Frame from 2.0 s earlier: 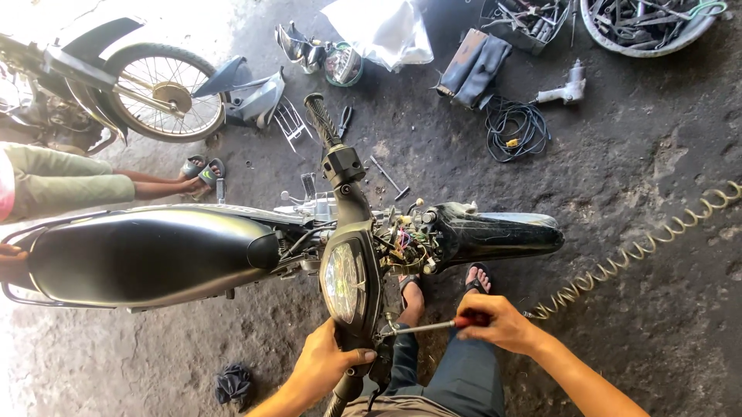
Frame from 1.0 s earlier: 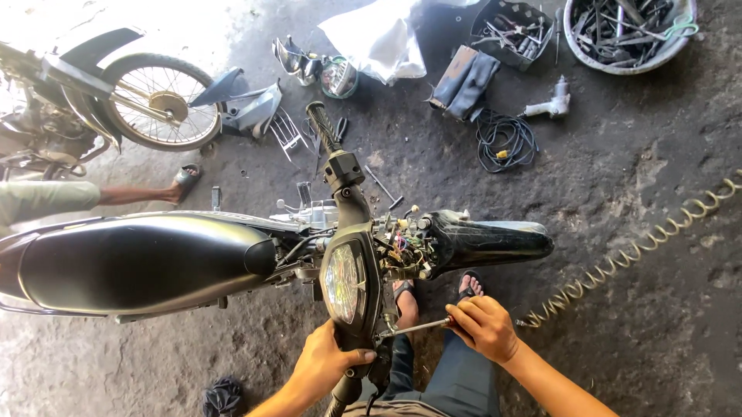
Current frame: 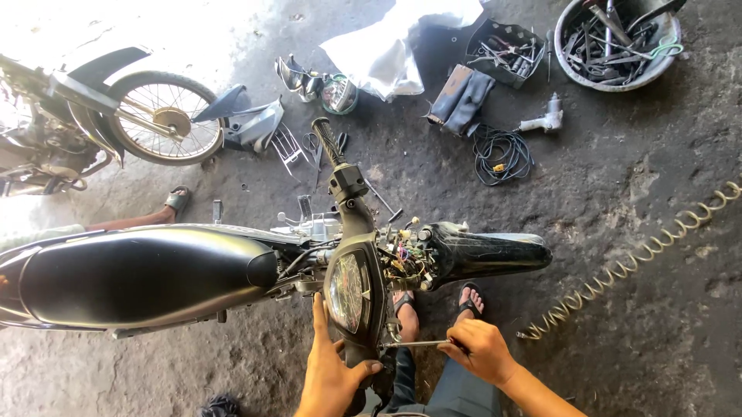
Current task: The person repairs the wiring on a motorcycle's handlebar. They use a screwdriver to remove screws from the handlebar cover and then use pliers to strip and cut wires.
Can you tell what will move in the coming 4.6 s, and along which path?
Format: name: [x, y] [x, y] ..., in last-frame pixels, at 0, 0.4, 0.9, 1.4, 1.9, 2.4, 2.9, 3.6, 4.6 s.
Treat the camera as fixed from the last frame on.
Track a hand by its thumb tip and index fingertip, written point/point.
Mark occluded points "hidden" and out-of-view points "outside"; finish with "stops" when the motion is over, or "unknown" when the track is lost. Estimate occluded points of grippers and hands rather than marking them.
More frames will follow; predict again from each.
left hand: [379, 362]/[314, 292] [375, 361]/[335, 307] [373, 362]/[357, 328] [375, 364]/[362, 330] [374, 363]/[357, 331] [374, 364]/[355, 330] [373, 363]/[354, 328] [376, 371]/[355, 335] [380, 378]/[366, 335]
right hand: [439, 347]/[451, 339] [439, 340]/[450, 326] [430, 331]/[444, 326] [426, 338]/[442, 332] [424, 344]/[431, 341] [422, 340]/[436, 333] [417, 341]/[434, 338] [418, 347]/[439, 343] [423, 351]/[440, 341]

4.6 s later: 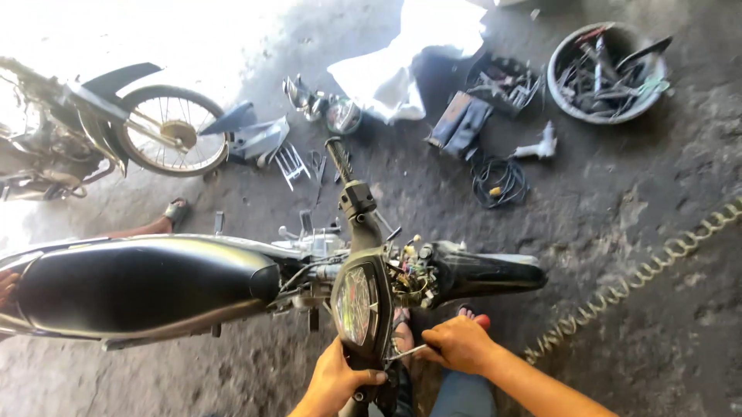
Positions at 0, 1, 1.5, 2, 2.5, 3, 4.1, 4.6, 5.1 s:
red-handled screwdriver: [438, 342] hidden hidden [583, 355] [486, 263] [537, 153] [345, 181] stops
motorcycle handlebar with speedometer: [362, 303] [341, 293] [333, 299] [325, 321] [324, 309] [332, 282] [342, 257] [343, 255] [332, 259]
bundle of colored wires with connectors: [408, 272] [408, 272] [408, 272] [408, 272] [408, 272] [408, 272] [392, 231] [390, 241] [374, 249]
left hand: [381, 379]/[367, 337] [342, 221]/[335, 241] [333, 228]/[334, 243] [302, 260]/[296, 253] [285, 308]/[277, 302] [278, 364]/[290, 366] [287, 360]/[300, 362] [287, 358]/[303, 359] [280, 365]/[291, 364]

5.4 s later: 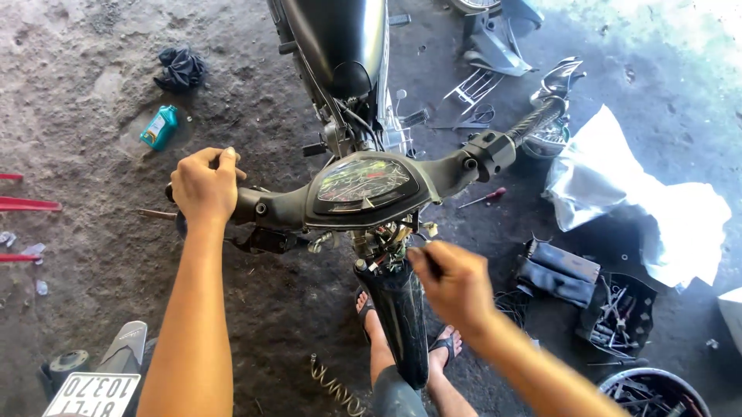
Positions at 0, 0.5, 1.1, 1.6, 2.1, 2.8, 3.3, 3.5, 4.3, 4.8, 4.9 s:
bundle of colored wires with connectors: [394, 246] [393, 243] [392, 248] [389, 253] [393, 247] [404, 276] [396, 281] [407, 271] [395, 252] [378, 252] [375, 253]
left hand: [229, 148]/[234, 162] [228, 149]/[235, 161] [231, 150]/[236, 164] [228, 149]/[234, 161] [229, 150]/[235, 160] [224, 149]/[231, 161] [215, 259]/[244, 259] [340, 286]/[341, 273] [407, 280]/[389, 262] [375, 261]/[372, 245] [378, 263]/[370, 246]
right hand: [409, 254]/[420, 255] [412, 250]/[420, 239] [391, 255]/[393, 249] [392, 250]/[387, 239] [402, 275]/[400, 255] [415, 277]/[405, 278] [407, 291]/[399, 278] [415, 287]/[408, 276] [397, 273]/[395, 274] [371, 275]/[366, 277] [377, 278]/[380, 267]

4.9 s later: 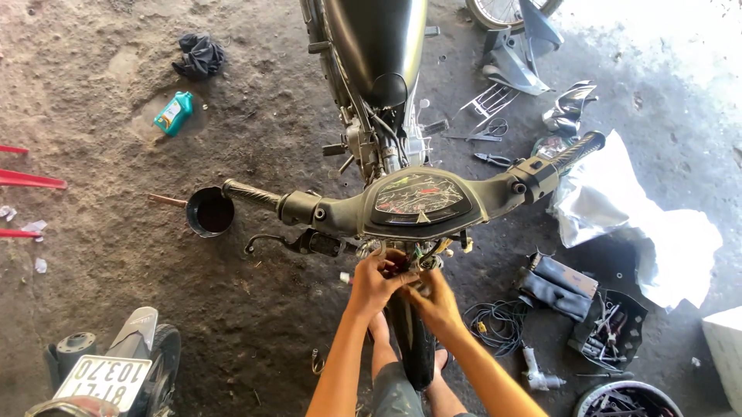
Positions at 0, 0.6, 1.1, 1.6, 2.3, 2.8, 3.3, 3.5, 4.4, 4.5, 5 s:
bundle of colored wires with connectors: [410, 264] [412, 263] [409, 267] [408, 272] [410, 273] [415, 296] [406, 301] [410, 296] [416, 271] [413, 269] [418, 255]
left hand: [414, 274]/[406, 256] [396, 272]/[393, 267] [401, 294]/[396, 273] [397, 289]/[397, 283] [400, 306]/[402, 269] [401, 318]/[409, 306] [404, 338]/[398, 315] [409, 338]/[400, 319] [365, 287]/[365, 292] [353, 283]/[357, 286] [333, 243]/[330, 251]
right hand: [407, 288]/[410, 276] [425, 260]/[421, 253] [423, 268]/[423, 258] [420, 267]/[418, 259] [421, 259]/[416, 253] [426, 266]/[422, 260] [426, 299]/[432, 290] [425, 299]/[424, 296] [447, 303]/[439, 307] [445, 301]/[440, 307] [449, 285]/[440, 287]

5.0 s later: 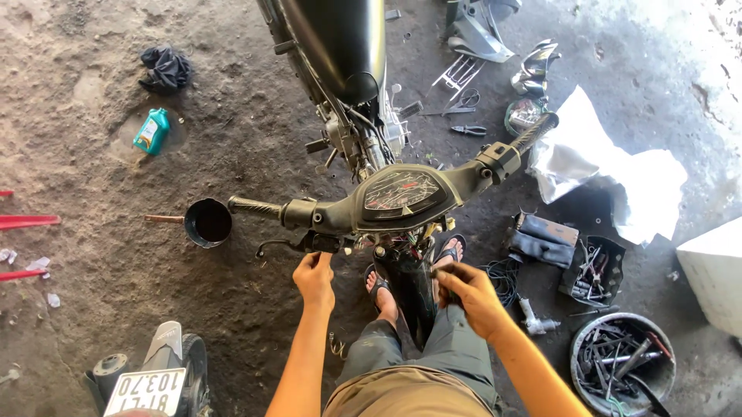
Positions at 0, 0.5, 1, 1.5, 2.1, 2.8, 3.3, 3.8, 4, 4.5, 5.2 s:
left hand: [329, 248]/[327, 256] [310, 223]/[313, 212] [407, 258]/[404, 243] [400, 252]/[403, 251] [397, 253]/[404, 250] [382, 252]/[391, 257] [380, 247]/[389, 253] [384, 247]/[389, 247] [383, 249]/[390, 254] [383, 251]/[387, 258] [401, 256]/[397, 253]
right hand: [439, 274]/[432, 276] [442, 245]/[435, 242] [440, 252]/[441, 240] [430, 254]/[430, 241] [428, 270]/[428, 255] [401, 277]/[399, 270] [422, 278]/[426, 277] [426, 281]/[429, 278] [427, 279]/[431, 277] [430, 277]/[435, 270] [410, 288]/[409, 273]

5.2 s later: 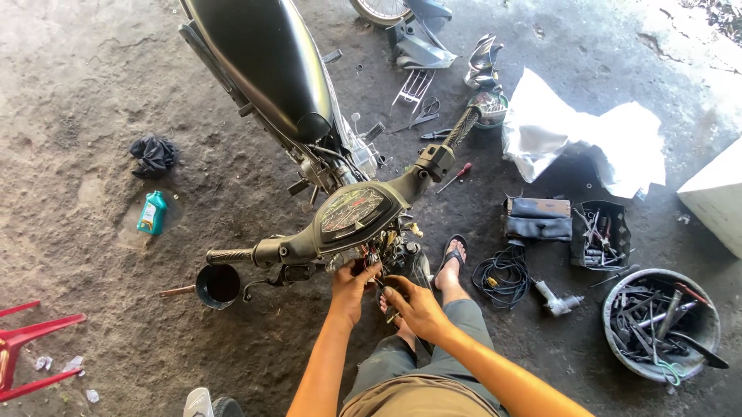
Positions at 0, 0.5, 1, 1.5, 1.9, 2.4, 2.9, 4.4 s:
bundle of colored wires with connectors: [372, 261] [373, 261] [371, 259] [379, 268] [375, 263] [386, 252] [386, 252] hidden
left hand: [375, 265]/[373, 263] [370, 268]/[367, 263] [363, 269]/[353, 268] [368, 270]/[369, 266] [354, 281]/[357, 284] [342, 301]/[345, 305] [383, 320]/[381, 316] unknown
right hand: [386, 293]/[385, 280] [382, 275]/[381, 271] [384, 279]/[381, 270] [391, 334]/[390, 322] [465, 362]/[466, 355] [528, 364]/[525, 367] [560, 306]/[555, 309] [454, 97]/[455, 97]

